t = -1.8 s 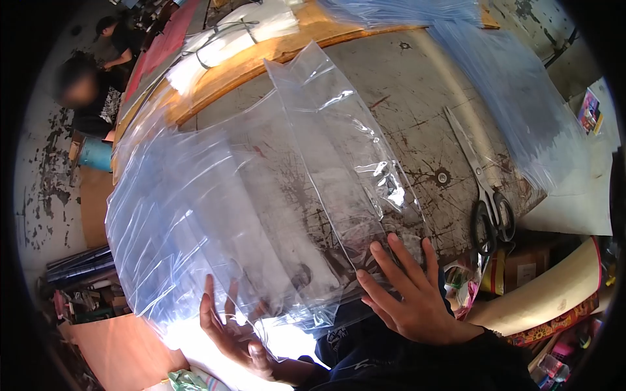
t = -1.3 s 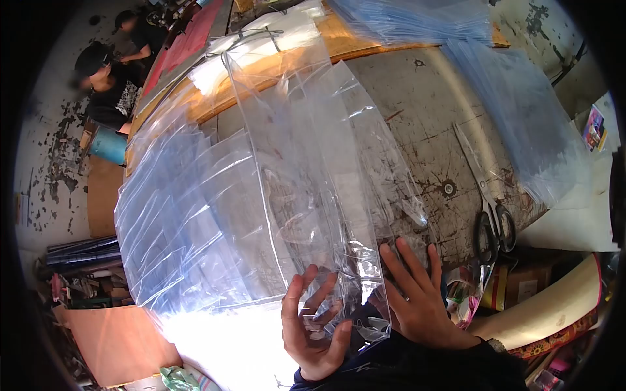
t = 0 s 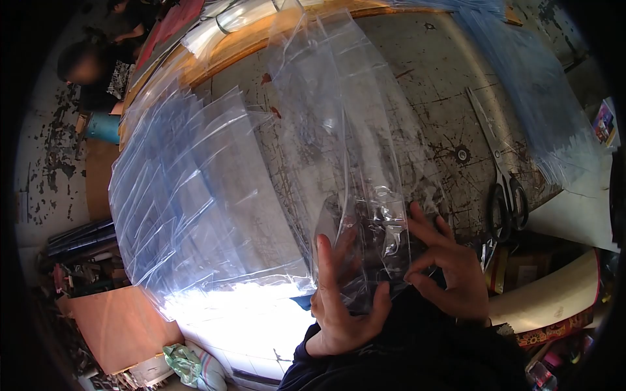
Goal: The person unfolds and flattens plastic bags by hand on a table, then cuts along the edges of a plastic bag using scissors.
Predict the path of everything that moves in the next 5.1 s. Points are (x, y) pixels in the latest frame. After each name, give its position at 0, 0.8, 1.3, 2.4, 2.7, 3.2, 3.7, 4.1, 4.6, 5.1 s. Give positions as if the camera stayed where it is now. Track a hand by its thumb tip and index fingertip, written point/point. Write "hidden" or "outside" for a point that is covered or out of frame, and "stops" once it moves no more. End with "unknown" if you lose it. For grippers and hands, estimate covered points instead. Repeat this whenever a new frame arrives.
clear plastic bag: (337, 166) (338, 152) (342, 156) (365, 165) (366, 157) (363, 155) (364, 158) (363, 158) (364, 155) (372, 156)
left hand: (382, 286)/(310, 233) (355, 289)/(314, 236) (361, 276)/(311, 235) (430, 286)/(418, 241) (430, 285)/(432, 244) (429, 284)/(440, 248) (430, 276)/(423, 235) (430, 285)/(423, 239) (427, 282)/(427, 241) (425, 288)/(430, 257)
right hand: (410, 283)/(414, 279) (398, 242)/(411, 223) (413, 227)/(410, 222) (438, 259)/(435, 243) (438, 256)/(435, 238) (440, 258)/(439, 241) (426, 280)/(437, 262) (434, 272)/(438, 261) (438, 267)/(438, 261) (448, 259)/(445, 256)

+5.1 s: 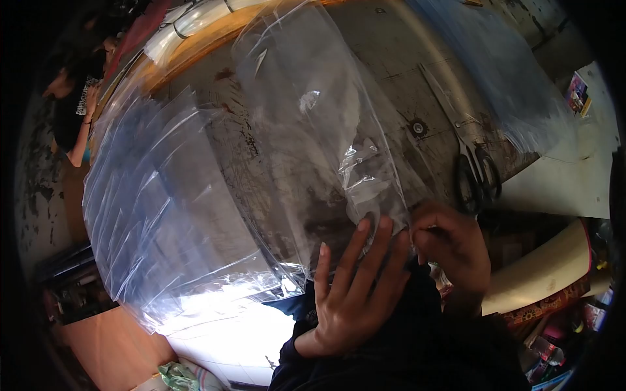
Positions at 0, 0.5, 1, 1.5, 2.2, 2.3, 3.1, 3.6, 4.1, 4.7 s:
clear plastic bag: (321, 139) (320, 139) (317, 142) (315, 144) (317, 140) (317, 140) (332, 135) (341, 144) (341, 148) (346, 150)
large black-handled scissors: (463, 139) (463, 139) (463, 139) (463, 139) (463, 139) (464, 142) (444, 258) (445, 260) (453, 270) (451, 256)
left hand: (396, 273)/(395, 238) (396, 267)/(395, 231) (397, 265)/(391, 232) (398, 264)/(392, 231) (402, 261)/(391, 248) (401, 261)/(392, 248) (419, 255)/(413, 237) (424, 248)/(424, 239) (425, 246)/(416, 238) (424, 246)/(415, 240)
right hand: (415, 237)/(411, 235) (421, 232)/(413, 234) (400, 262)/(416, 244) (409, 245)/(415, 239) (477, 182)/(485, 159) (479, 183)/(487, 158) (411, 321)/(432, 267) (436, 321)/(442, 274) (436, 337)/(447, 290) (425, 330)/(445, 281)

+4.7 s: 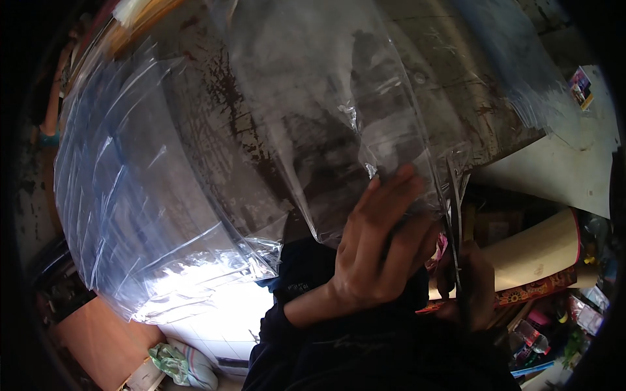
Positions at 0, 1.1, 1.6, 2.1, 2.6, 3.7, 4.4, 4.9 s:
clear plastic bag: (333, 98) (334, 117) (337, 116) (337, 117) (338, 116) (327, 101) (317, 82) (317, 77)
large black-handled scissors: (457, 235) (445, 222) (446, 220) (443, 215) (445, 215) (512, 168) (478, 110) (477, 93)
left hand: (426, 221)/(419, 213) (425, 219)/(427, 206) (428, 221)/(425, 206) (427, 218)/(424, 207) (427, 217)/(426, 209) (412, 231)/(414, 218) (405, 236)/(402, 217) (402, 235)/(405, 217)
right hand: (423, 320)/(444, 262) (432, 304)/(434, 239) (432, 302)/(434, 240) (444, 301)/(434, 236) (443, 289)/(435, 229) (480, 222)/(489, 177) (493, 168)/(504, 131) (437, 230)/(429, 226)

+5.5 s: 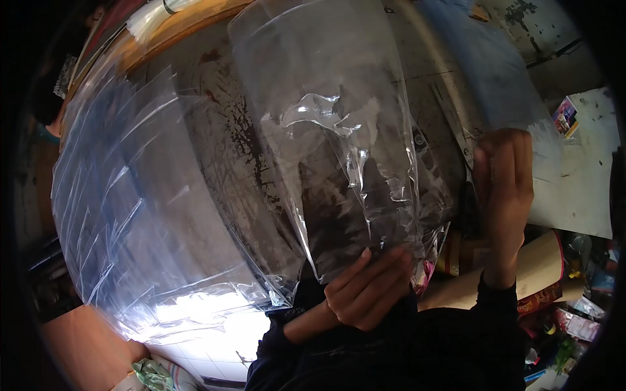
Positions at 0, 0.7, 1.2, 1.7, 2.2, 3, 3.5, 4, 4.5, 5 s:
clear plastic bag: (335, 132) (332, 141) (327, 138) (331, 131) (336, 122) (329, 118) (329, 112) (329, 111) (330, 114) (330, 117)
left hand: (402, 276)/(399, 273) (401, 277)/(401, 268) (401, 273)/(400, 270) (408, 272)/(405, 267) (424, 235)/(377, 176) stops
right hand: (480, 147)/(488, 134) (427, 264)/(422, 258) (470, 182)/(475, 175) (413, 223)/(421, 193) (455, 84)/(450, 73) (484, 167)/(472, 138) (413, 172)/(409, 163) (407, 151)/(405, 148) (416, 143)/(408, 150) (411, 168)/(408, 165)

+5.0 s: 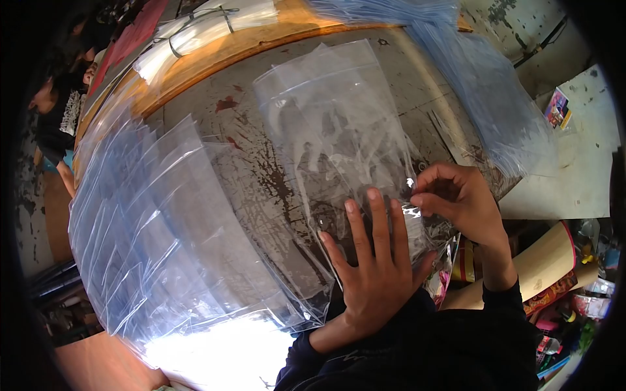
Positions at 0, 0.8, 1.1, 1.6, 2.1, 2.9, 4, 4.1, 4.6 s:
clear plastic bag: (342, 156) (342, 154) (342, 161) (388, 224) (428, 254) (438, 272) (446, 272) (445, 271) (434, 259)
clear plastic bag: (376, 166) (376, 166) (376, 166) (395, 224) (401, 245) (401, 244) (401, 248) (400, 247) (402, 243)
left hand: (433, 248)/(386, 207) (433, 247)/(386, 207) (432, 250)/(389, 209) (427, 241)/(379, 176) (418, 190)/(405, 177) (437, 227)/(441, 215) (457, 242)/(454, 243) (454, 242)/(452, 242) (461, 253)/(456, 257)
right hand: (416, 195)/(413, 192) (420, 200)/(416, 200) (416, 196)/(414, 191) (431, 220)/(421, 229) (447, 267)/(432, 278) (455, 234)/(454, 218) (464, 243)/(479, 239) (462, 244)/(479, 241) (468, 234)/(489, 231)

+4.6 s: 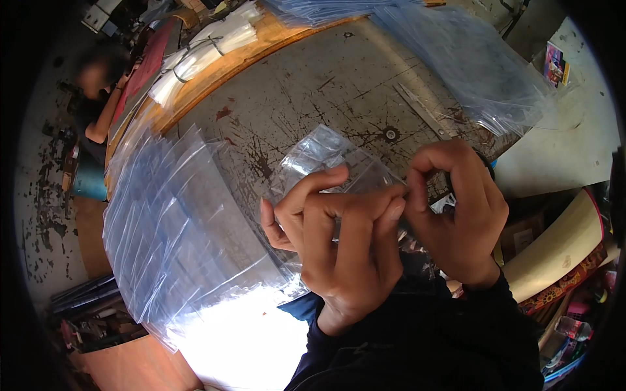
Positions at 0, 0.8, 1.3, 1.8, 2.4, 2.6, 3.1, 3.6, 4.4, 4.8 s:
clear plastic bag: (367, 200) (360, 195) (363, 196) (366, 195) (364, 194) (363, 196) (359, 199) (339, 235) (277, 270) (283, 261)
clear plastic bag: (367, 203) (368, 196) (371, 196) (373, 196) (373, 194) (373, 194) (377, 193) (342, 205) stops
left hand: (397, 193)/(392, 196) (411, 208)/(395, 204) (395, 208)/(384, 207) (407, 208)/(393, 210) (392, 215)/(402, 211) (408, 213)/(412, 212) (403, 223)/(410, 236) (220, 270)/(228, 240) (145, 271)/(139, 251) (138, 247)/(122, 230)
right hand: (413, 177)/(420, 163) (408, 194)/(418, 187) (408, 208)/(420, 190) (414, 204)/(425, 189) (429, 215)/(431, 198) (428, 216)/(431, 197) (444, 197)/(446, 180) (426, 200)/(437, 167) (402, 309)/(390, 277) (397, 269)/(387, 259)

